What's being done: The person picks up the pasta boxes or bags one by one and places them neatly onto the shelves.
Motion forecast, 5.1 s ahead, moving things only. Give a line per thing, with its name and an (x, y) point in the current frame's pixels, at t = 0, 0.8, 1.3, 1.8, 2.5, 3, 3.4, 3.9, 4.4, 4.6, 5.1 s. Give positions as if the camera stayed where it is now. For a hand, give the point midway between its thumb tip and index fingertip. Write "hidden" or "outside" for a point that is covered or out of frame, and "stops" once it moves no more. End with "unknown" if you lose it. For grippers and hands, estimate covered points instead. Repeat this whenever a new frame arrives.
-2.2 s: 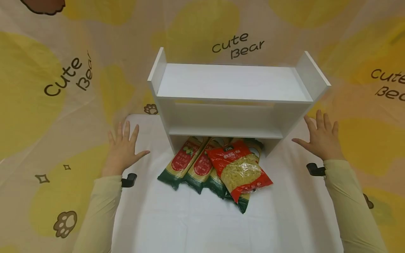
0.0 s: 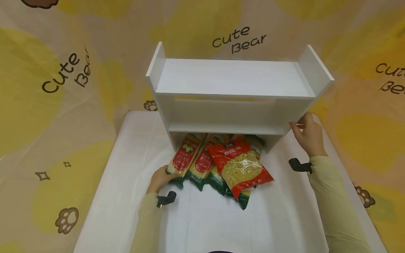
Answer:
green and yellow spaghetti pack: (184, 157) (181, 162) (179, 166) (180, 168) (177, 170) (176, 176) (180, 184) (174, 188) (180, 185) (183, 184) (180, 168)
left hand: (173, 174) (171, 180) (171, 184) (172, 184) (167, 187) (163, 193) (165, 199) (156, 205) (158, 206) (157, 206) (152, 199)

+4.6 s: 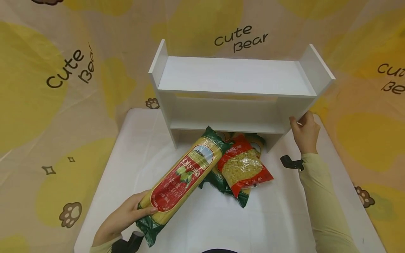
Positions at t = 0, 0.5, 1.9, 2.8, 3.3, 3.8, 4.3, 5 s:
green and yellow spaghetti pack: (184, 181) (181, 164) (179, 101) (177, 80) stops
left hand: (158, 202) (153, 194) (165, 130) (160, 100) (159, 107) (157, 103) (147, 105) (160, 145)

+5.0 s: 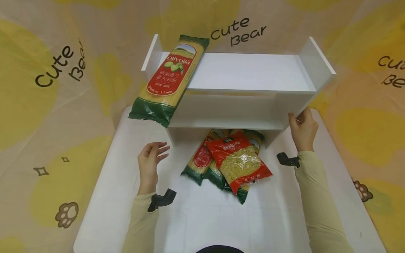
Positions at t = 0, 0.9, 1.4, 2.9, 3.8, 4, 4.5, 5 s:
green and yellow spaghetti pack: (204, 155) (204, 155) (204, 155) (203, 157) (197, 165) (194, 168) (191, 174) (185, 186)
left hand: (157, 144) (180, 165) (184, 167) (190, 170) (190, 182) (186, 183) (184, 187) (177, 198)

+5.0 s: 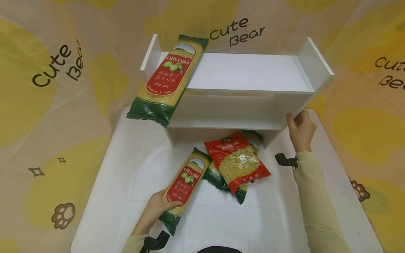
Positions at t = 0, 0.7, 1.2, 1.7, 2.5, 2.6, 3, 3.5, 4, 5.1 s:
green and yellow spaghetti pack: (184, 186) (174, 192) (188, 194) (197, 168) (211, 122) (211, 119) (220, 106) (221, 88) (223, 83) (219, 75)
left hand: (175, 198) (161, 207) (168, 210) (178, 190) (196, 145) (197, 140) (206, 125) (211, 108) (211, 99) (205, 97)

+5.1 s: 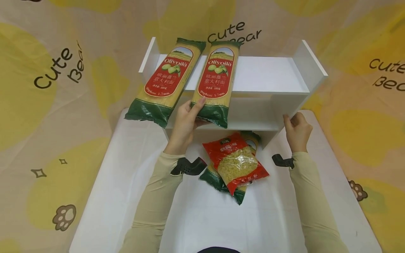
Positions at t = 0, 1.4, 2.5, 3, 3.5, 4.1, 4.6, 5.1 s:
red bag of short pasta: (235, 162) (235, 162) (235, 162) (235, 160) (234, 161) (232, 164) (228, 168) (228, 168)
left hand: (203, 98) (206, 162) (219, 178) (228, 177) (226, 178) (222, 171) (216, 173) (215, 173)

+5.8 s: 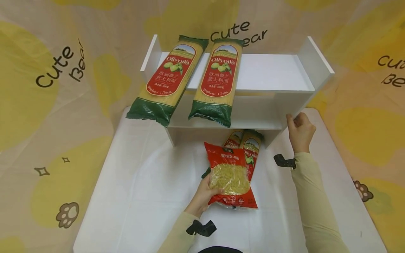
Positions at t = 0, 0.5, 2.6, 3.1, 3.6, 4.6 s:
red bag of short pasta: (230, 177) (234, 181) (284, 107) (284, 88) (280, 78) (278, 73)
left hand: (220, 181) (223, 185) (271, 110) (269, 90) (257, 93) (261, 93)

